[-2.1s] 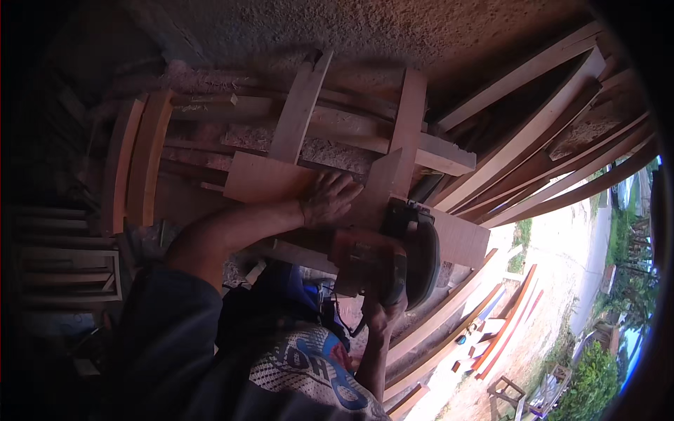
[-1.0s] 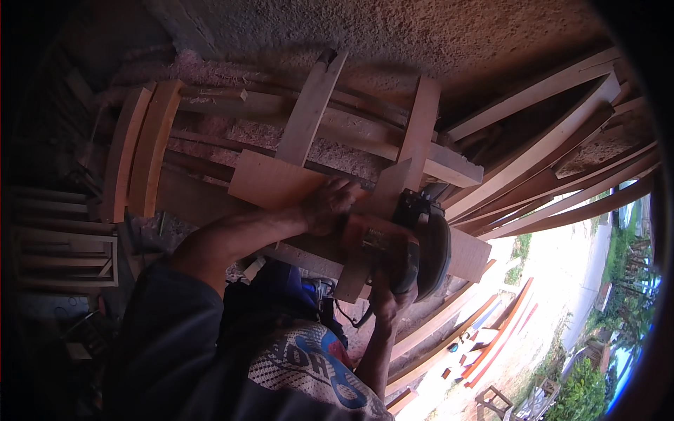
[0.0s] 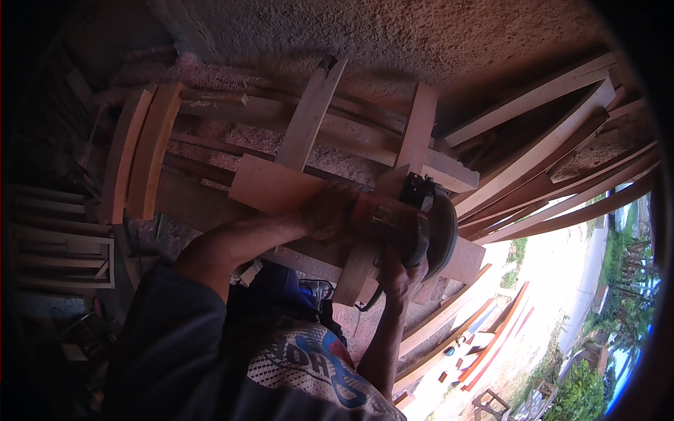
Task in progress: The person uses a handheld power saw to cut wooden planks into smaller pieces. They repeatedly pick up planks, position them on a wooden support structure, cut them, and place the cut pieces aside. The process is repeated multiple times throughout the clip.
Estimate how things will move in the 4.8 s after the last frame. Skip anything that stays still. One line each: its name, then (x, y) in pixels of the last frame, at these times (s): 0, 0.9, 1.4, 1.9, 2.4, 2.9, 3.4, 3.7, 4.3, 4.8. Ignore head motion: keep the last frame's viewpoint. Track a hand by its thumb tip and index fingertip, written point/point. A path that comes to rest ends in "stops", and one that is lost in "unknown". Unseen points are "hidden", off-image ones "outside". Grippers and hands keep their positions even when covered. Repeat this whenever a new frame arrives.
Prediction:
handheld circular saw: (411, 223) (465, 217) (436, 350) (380, 353) (389, 331) (383, 328) (381, 320) stops
cross-shaped wooden saw guide: (361, 258) (367, 233) (360, 228) (327, 208) (308, 184) (289, 181) (283, 205) (325, 214) (400, 263) (440, 269)
thick reddish wooden plank: (303, 193) (315, 202) (339, 208) (355, 197) (335, 165) (324, 141) (322, 156) (347, 205) (320, 200) (294, 208)
left hand: (355, 231)/(363, 201) (350, 208)/(360, 203) (341, 200)/(347, 195) (320, 186)/(324, 177) (315, 177)/(311, 169) (310, 167)/(303, 159) (310, 177)/(303, 168) (320, 193)/(325, 186) (341, 228)/(357, 197) (298, 239)/(327, 204)
right hand: (391, 248)/(401, 237) (451, 237)/(463, 231) (429, 364)/(442, 361) (369, 340)/(385, 338) (364, 324)/(371, 319) (361, 320)/(366, 316) (353, 314)/(356, 311) (349, 306)/(349, 302) (377, 298)/(379, 293) (416, 317)/(418, 311)

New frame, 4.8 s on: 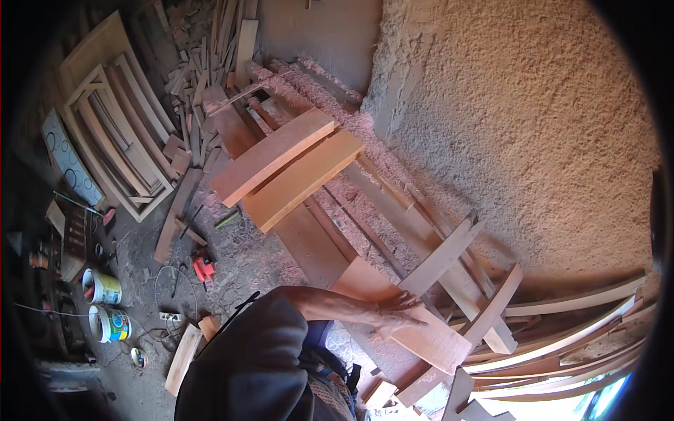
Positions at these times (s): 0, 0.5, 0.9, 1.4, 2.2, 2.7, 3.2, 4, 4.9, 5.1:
cross-shaped wooden saw guide: (460, 400) (478, 354) (461, 325) (388, 246) hidden hidden hidden hidden hidden hidden
thick reddish wooden plank: (400, 314) (305, 184) (305, 177) (310, 179) stops
long pale wooden plank: (303, 393) (303, 393) (303, 393) (303, 393) (303, 393) (303, 393) (303, 393) (303, 403) outside outside
left hand: (384, 336)/(424, 323) (306, 217)/(313, 180) (300, 191)/(302, 164) (351, 254)/(351, 244) (297, 142)/(291, 130) (396, 314)/(418, 305) (386, 334)/(416, 320) (389, 338)/(411, 326) (372, 380)/(372, 360) (415, 417)/(413, 415)
right hand: outside (435, 394)/(438, 387) (416, 374)/(418, 372) (377, 294)/(376, 295) (354, 340)/(361, 339) (303, 384)/(303, 381) (276, 370)/(267, 367) (289, 376)/(279, 374) outside outside

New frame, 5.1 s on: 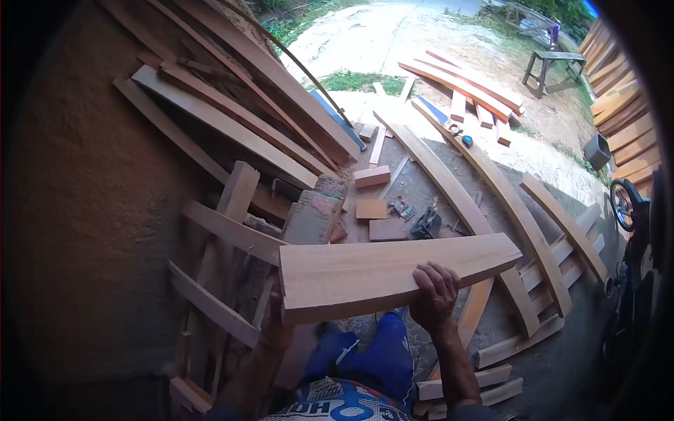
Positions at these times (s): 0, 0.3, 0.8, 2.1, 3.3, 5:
cross-shaped wooden saw guide: hidden hidden outside outside (212, 420) (212, 420)
thick reddish wooden plank: (193, 394) (193, 394) (193, 394) (193, 394) (193, 394) (203, 368)
long pale wooden plank: (395, 274) (251, 299) (207, 292) (247, 279) (248, 282) (250, 218)
left hand: (267, 300)/(295, 278) (203, 333)/(213, 312) (204, 348)/(205, 332) outside outside (276, 407)/(271, 404)
right hand: (418, 284)/(421, 271) (318, 287)/(301, 278) (242, 286)/(223, 285) (264, 299)/(243, 288) (263, 299)/(240, 289) (229, 382)/(231, 363)

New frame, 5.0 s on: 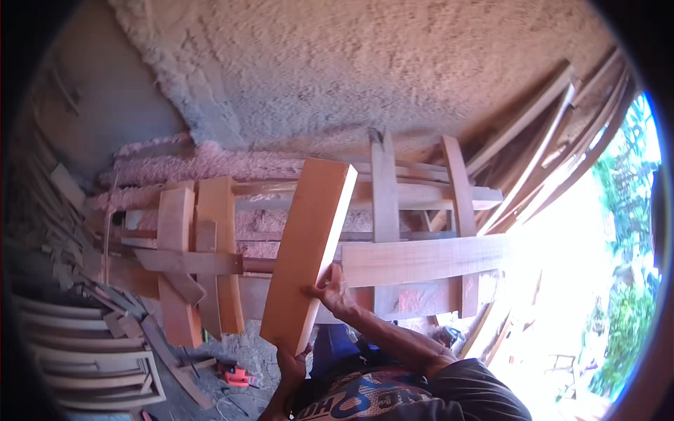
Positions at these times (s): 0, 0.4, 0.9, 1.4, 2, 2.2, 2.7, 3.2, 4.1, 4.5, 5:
thick reddish wooden plank: (310, 253) (398, 251) (405, 247) (404, 249) (373, 249) (366, 246) (369, 246) (376, 247) (412, 260) (400, 272) (292, 252)
green carpenter's pencil: hidden hidden hidden hidden (489, 282) (482, 278) (482, 281) (496, 265) (483, 290) hidden hidden
left hand: (299, 343)/(292, 332) (302, 279)/(301, 273) (317, 261)/(305, 253) (309, 254)/(301, 245) (304, 253)/(305, 250) (295, 254)/(299, 251) (299, 253)/(303, 251) (303, 252)/(305, 250) (401, 287)/(409, 240) (393, 294)/(406, 256) (316, 268)/(285, 248)
right hand: (304, 287)/(324, 274) (391, 275)/(395, 267) (413, 277)/(404, 287) (475, 257)/(474, 253) (492, 278)/(491, 280) (482, 274)/(477, 279) (481, 280)/(478, 284) (499, 265)/(497, 268) (499, 274)/(488, 276) (447, 317)/(439, 326) (440, 315)/(433, 324)

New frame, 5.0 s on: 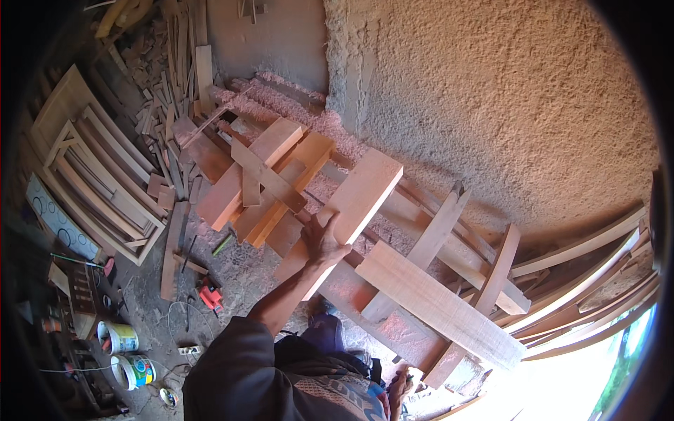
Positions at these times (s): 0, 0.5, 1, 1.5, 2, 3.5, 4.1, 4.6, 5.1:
cross-shaped wooden saw guide: (265, 177) (270, 175) (261, 179) (395, 244) (451, 342) (461, 329) (461, 328) (462, 329) (467, 332)
green carpenter's pencil: hidden hidden hidden (436, 348) (436, 390) (453, 373) (485, 364) (488, 335) hidden
left hand: (348, 247)/(339, 214) (300, 207)/(280, 194) (239, 176)/(243, 174) (380, 237)/(380, 230) (437, 335)/(439, 335) (445, 342)/(467, 304) (454, 335)/(471, 306) stops
right hand: (408, 370)/(396, 374) (411, 358)/(399, 363) (397, 349)/(387, 354) (431, 342)/(431, 336) (432, 381)/(434, 385) (451, 364)/(448, 367) (492, 360)/(482, 356) (487, 334)/(485, 332) (466, 371)/(459, 372)

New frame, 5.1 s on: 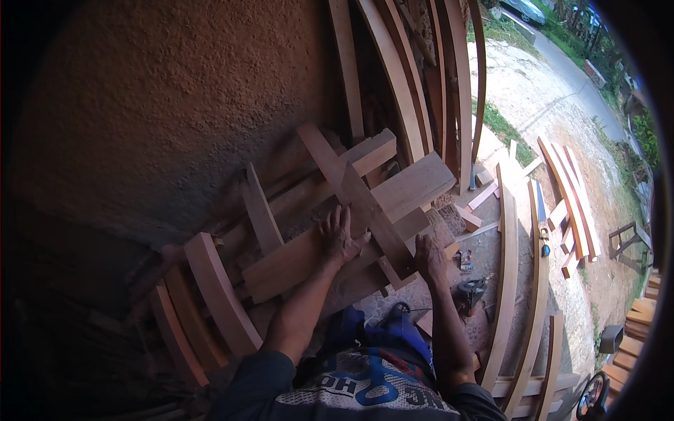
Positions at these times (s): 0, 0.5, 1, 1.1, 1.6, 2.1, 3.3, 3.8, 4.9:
handheld circular saw: (470, 295) (470, 295) (470, 295) (470, 295) (470, 295) (470, 295) (470, 295) (472, 296) (449, 283)
cross-shaped wooden saw guide: (373, 221) (344, 239) (346, 238) (346, 238) (352, 240) (345, 242) (302, 247) (316, 245) (352, 243)
long pale wooden plank: (353, 228) (353, 228) (353, 228) (353, 228) (365, 219) (380, 215) (435, 199) stops
left hand: (369, 236)/(345, 207) (338, 255)/(316, 224) (339, 255)/(317, 225) (338, 255)/(316, 225) (345, 256)/(322, 227) (339, 257)/(317, 226) (312, 259)/(286, 226) (333, 253)/(302, 220) (343, 260)/(323, 225)
right hand: (412, 239)/(415, 244) (376, 272)/(375, 266) (386, 261)/(385, 261) (404, 246)/(399, 249) (409, 204)/(407, 221) (419, 214)/(420, 220) (437, 305)/(438, 304) (452, 309)/(455, 301) (446, 312)/(457, 296)

